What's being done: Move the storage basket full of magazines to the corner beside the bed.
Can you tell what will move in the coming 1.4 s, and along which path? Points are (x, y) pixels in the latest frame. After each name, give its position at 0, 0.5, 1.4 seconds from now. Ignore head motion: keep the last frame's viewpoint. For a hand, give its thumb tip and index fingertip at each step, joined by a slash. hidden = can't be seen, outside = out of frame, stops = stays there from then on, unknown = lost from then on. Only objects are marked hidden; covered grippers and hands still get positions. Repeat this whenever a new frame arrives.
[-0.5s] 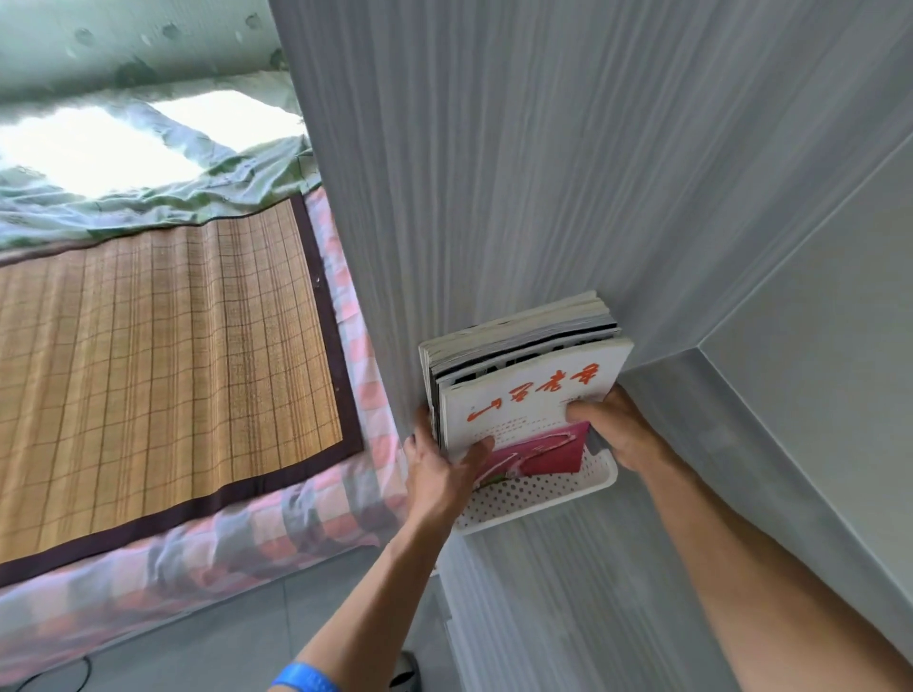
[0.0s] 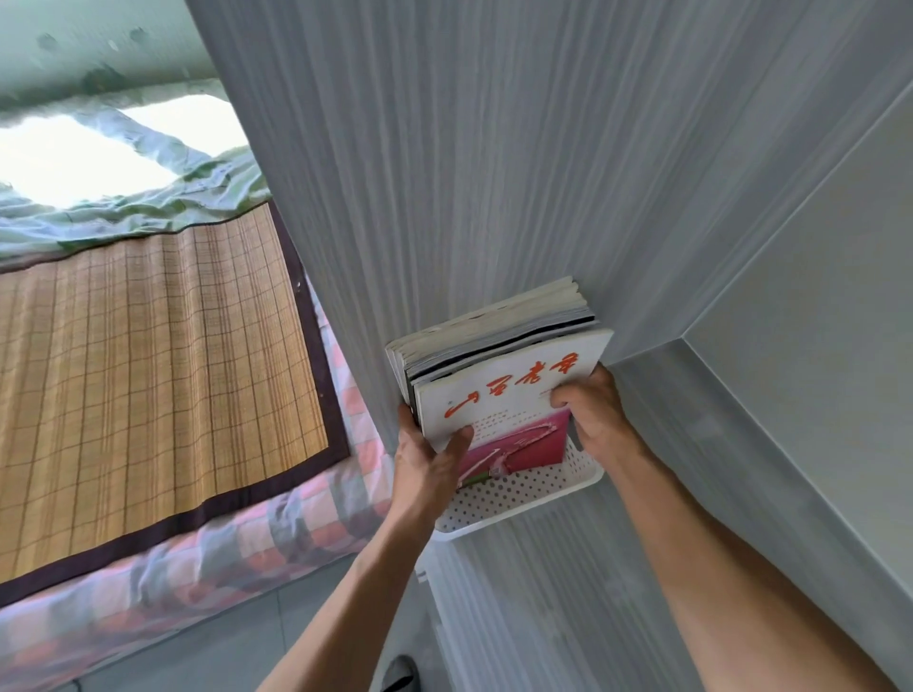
left hand: (467, 435)/(429, 405) (453, 450)/(425, 405) (450, 449)/(430, 413)
right hand: (553, 411)/(543, 379) (553, 418)/(528, 423) (560, 409)/(547, 371)

